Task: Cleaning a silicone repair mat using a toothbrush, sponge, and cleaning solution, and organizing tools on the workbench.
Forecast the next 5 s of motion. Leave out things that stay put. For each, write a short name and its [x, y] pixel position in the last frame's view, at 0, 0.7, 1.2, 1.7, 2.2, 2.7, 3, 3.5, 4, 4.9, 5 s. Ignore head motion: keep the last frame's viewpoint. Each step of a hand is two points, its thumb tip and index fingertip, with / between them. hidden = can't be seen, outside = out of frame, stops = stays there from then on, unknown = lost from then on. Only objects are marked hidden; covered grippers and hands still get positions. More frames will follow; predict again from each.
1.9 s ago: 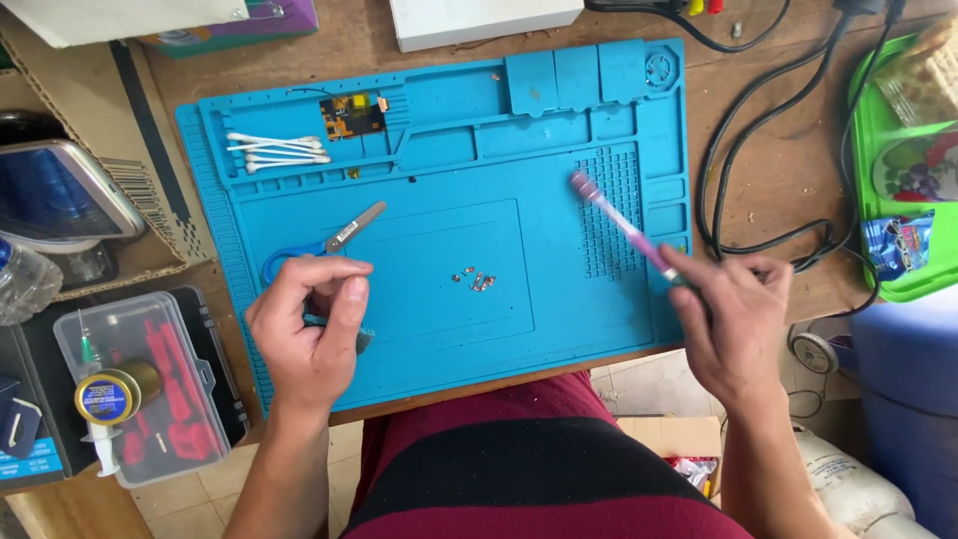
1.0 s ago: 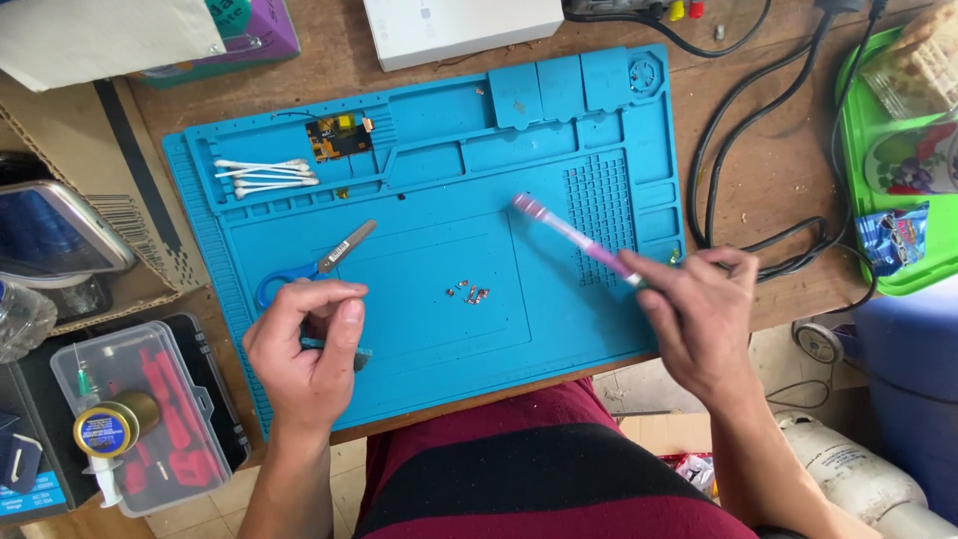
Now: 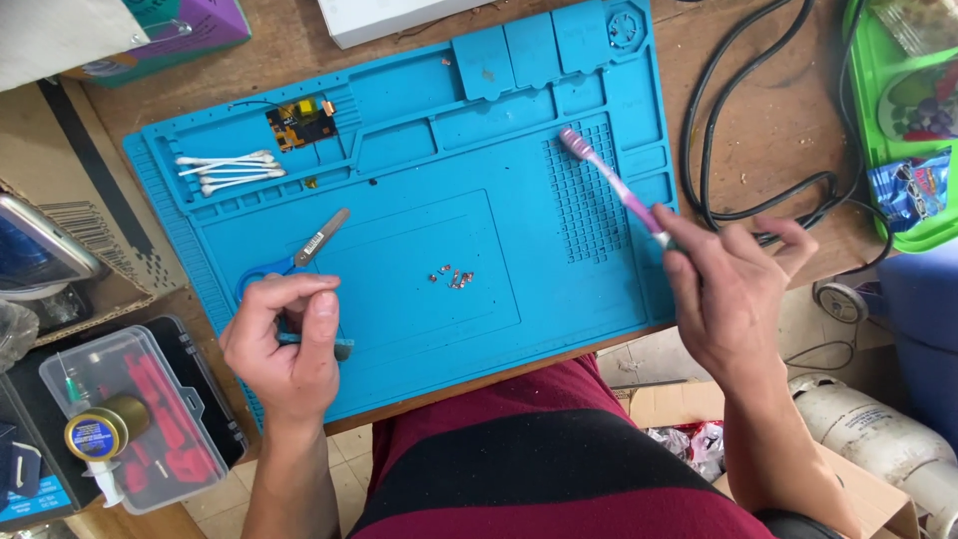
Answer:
pink and white toothbrush: [632, 202] [682, 242] [681, 255] [721, 287] [769, 235] [739, 184] [732, 183] [749, 185] [742, 189] stops
dirty blue-green sponge: [340, 347] [342, 347] [340, 344] [343, 342] [442, 286] hidden hidden hidden hidden hidden hidden
left hand: [322, 293]/[328, 286] [323, 292]/[326, 284] [317, 292]/[318, 284] [324, 292]/[320, 284] [498, 257]/[497, 244] [621, 231]/[608, 227] [621, 208]/[607, 227] [609, 209]/[599, 224] [600, 213]/[601, 247] [571, 146]/[606, 138] [577, 103]/[609, 105]
right hand: [674, 247]/[660, 211] [729, 288]/[709, 246] [738, 296]/[713, 266] [781, 333]/[753, 290] [817, 293]/[798, 247] [787, 238]/[765, 199] [782, 234]/[762, 199] [792, 238]/[780, 201] [788, 238]/[774, 209] [792, 245]/[774, 207] [791, 248]/[773, 211]

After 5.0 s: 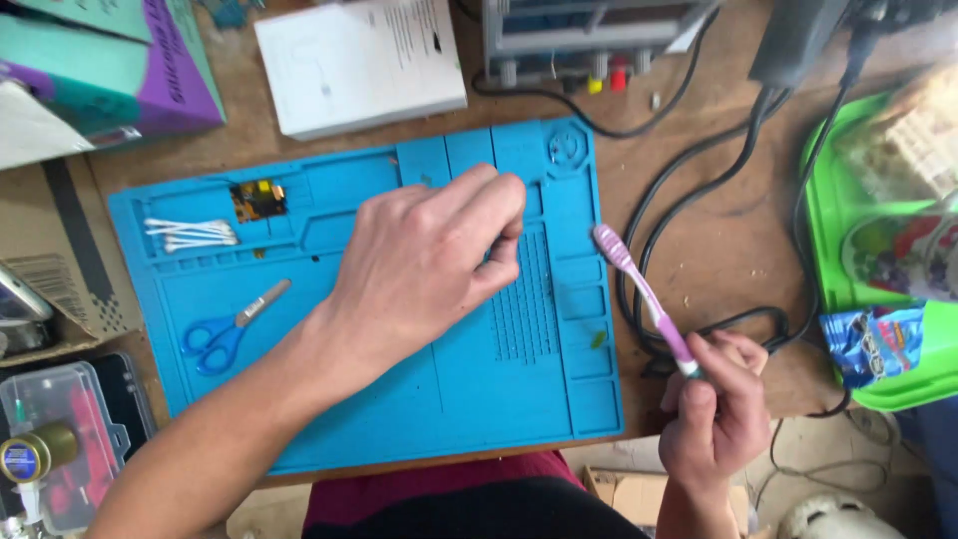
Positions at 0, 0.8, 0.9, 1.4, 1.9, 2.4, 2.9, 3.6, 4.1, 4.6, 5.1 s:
pink and white toothbrush: [663, 322] [663, 320] [662, 320] [677, 312] [580, 305] [557, 319] [506, 334] [502, 326] [491, 324] [482, 344] [443, 366]
dirty blue-green sponge: hidden hidden hidden hidden [259, 351] [280, 395] [217, 406] [173, 408] [169, 408] [160, 412] [130, 432]
left hand: [479, 224]/[496, 235] [534, 115]/[575, 132] [531, 120]/[578, 131] [460, 212]/[448, 218] [341, 312]/[303, 320] [302, 342]/[274, 348] [190, 346]/[187, 344] [125, 333]/[152, 335] [125, 331]/[160, 336] [119, 332]/[157, 334] [78, 356]/[127, 348]
right hand: [699, 390]/[695, 344] [702, 389]/[696, 346] [701, 389]/[695, 346] [706, 383]/[710, 340] [609, 362]/[610, 320] [593, 379]/[591, 338] [545, 385]/[539, 344] [538, 377]/[533, 339] [523, 370]/[521, 334] [515, 387]/[514, 356] [479, 403]/[473, 375]

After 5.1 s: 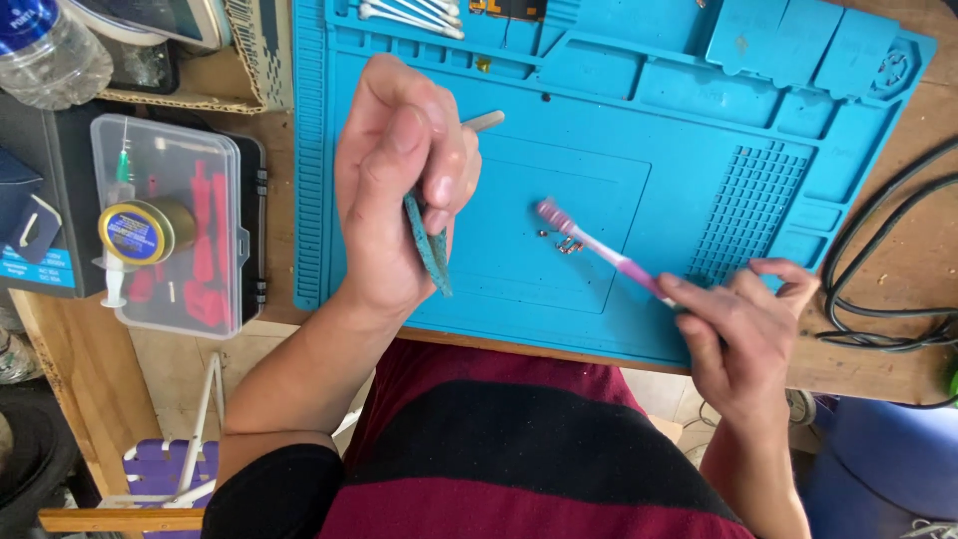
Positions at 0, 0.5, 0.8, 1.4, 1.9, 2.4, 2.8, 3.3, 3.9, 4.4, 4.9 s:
pink and white toothbrush: [627, 266] [698, 231] [701, 247] [683, 247] [670, 236] [691, 217] stops
dirty blue-green sponge: [428, 246] [420, 251] [417, 253] stops
left hand: [415, 120]/[442, 133] [529, 300]/[526, 283] [493, 265]/[491, 242] [555, 325]/[545, 334] [545, 402]/[492, 379] [530, 245]/[515, 261] [545, 248]/[527, 257] [542, 250]/[532, 245] [540, 257]/[534, 248] [545, 261]/[537, 257] [555, 275]/[550, 271]
right hand: [684, 317]/[664, 285] [734, 283]/[704, 280] [721, 301]/[703, 290] [680, 296]/[712, 254] [671, 256]/[685, 234] [590, 259]/[607, 263] [574, 260]/[598, 244] [553, 253]/[573, 250] [564, 242]/[585, 245] [559, 231]/[597, 250] [571, 256]/[588, 262]

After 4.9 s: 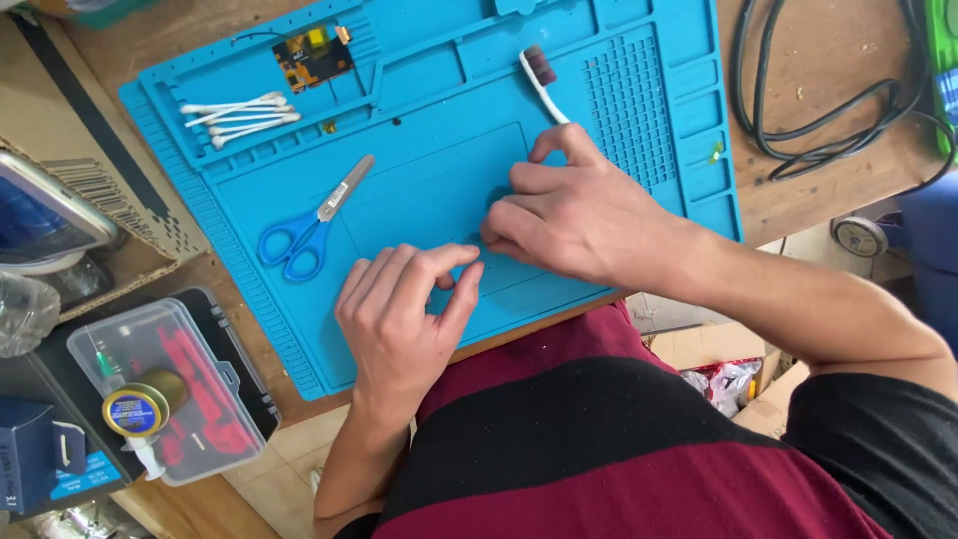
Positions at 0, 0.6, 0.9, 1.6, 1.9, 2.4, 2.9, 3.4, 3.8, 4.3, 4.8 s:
pink and white toothbrush: [564, 123] [564, 123] [564, 123] [564, 123] [564, 123] [564, 123] [564, 123] [573, 162] [588, 144] stops
tiny copper-colored piece: hidden [504, 209] [504, 209] [504, 209] [504, 209] [504, 209] [504, 209] [504, 209] [557, 231] [630, 261] hidden
left hand: [479, 254]/[472, 254] [494, 251]/[489, 250] [484, 248]/[476, 249] [496, 252]/[485, 252] [499, 250]/[489, 250] [501, 252]/[490, 251] [494, 247]/[485, 247] [509, 219]/[487, 202] [484, 193]/[489, 220] [630, 259]/[624, 254] [613, 251]/[612, 252]
right hand: [485, 231]/[506, 228] outside/[754, 4] outside [729, 104]/[744, 114] [702, 138]/[716, 139] [704, 138]/[715, 144] [696, 178]/[699, 155] [594, 168]/[623, 173] [589, 245]/[595, 240] [625, 259]/[640, 250] [721, 141]/[723, 139]

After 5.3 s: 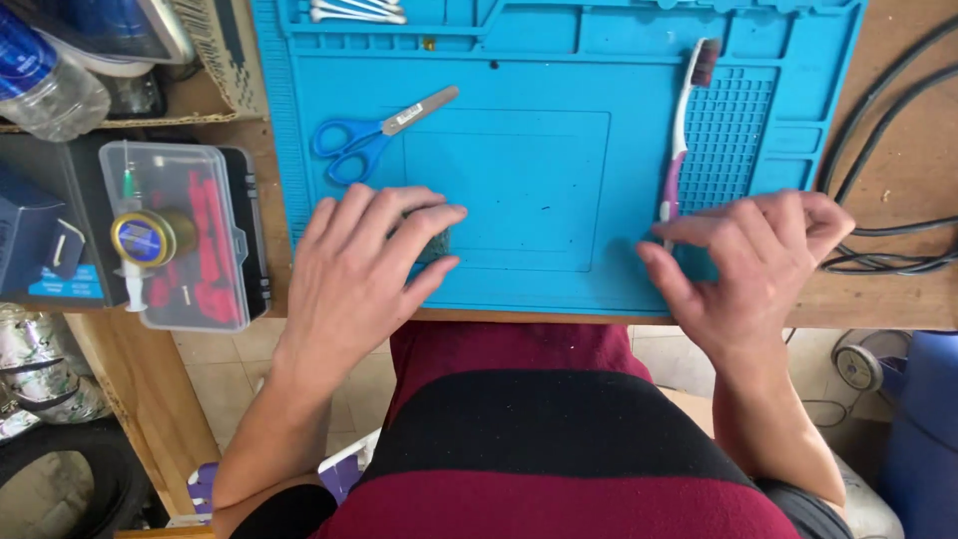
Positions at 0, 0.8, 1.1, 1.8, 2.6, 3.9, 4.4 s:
pink and white toothbrush: [677, 159] [761, 243] [764, 222] [712, 198] [598, 264] [592, 214] [532, 222]
dirty blue-green sponge: [422, 235] [494, 220] [455, 206] [402, 162] [352, 173] [388, 195] [417, 217]
left hand: [456, 256]/[454, 209] [533, 230]/[526, 219] [485, 217]/[462, 196] [388, 182]/[346, 139] [283, 205]/[247, 160] [283, 167]/[312, 163] [338, 173]/[361, 169]
right hand: [637, 239]/[669, 236] [765, 275]/[774, 249] [769, 246]/[782, 219] [725, 213]/[726, 193] [603, 285]/[597, 262] [592, 249]/[578, 229] [515, 142]/[529, 131]

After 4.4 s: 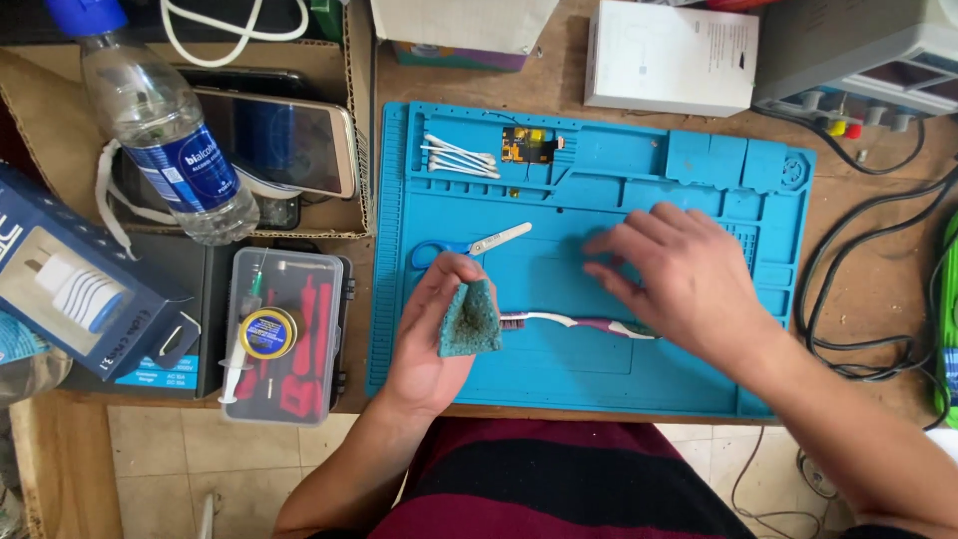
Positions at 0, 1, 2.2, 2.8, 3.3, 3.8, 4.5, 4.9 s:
dirty blue-green sponge: [472, 317] [475, 325] [495, 323] stops
tiny black piece: [560, 210] hidden [820, 222] [806, 277] [781, 298] [767, 298] hidden hidden
left hand: [450, 279]/[468, 278] [453, 285]/[473, 288] [477, 284]/[493, 282] stops
right hand: [589, 264]/[599, 257] [681, 200]/[699, 203] [827, 235]/[842, 221] [818, 287]/[823, 276] [798, 304]/[810, 301] [775, 301]/[792, 307] [775, 294]/[788, 303] [768, 293]/[791, 305]

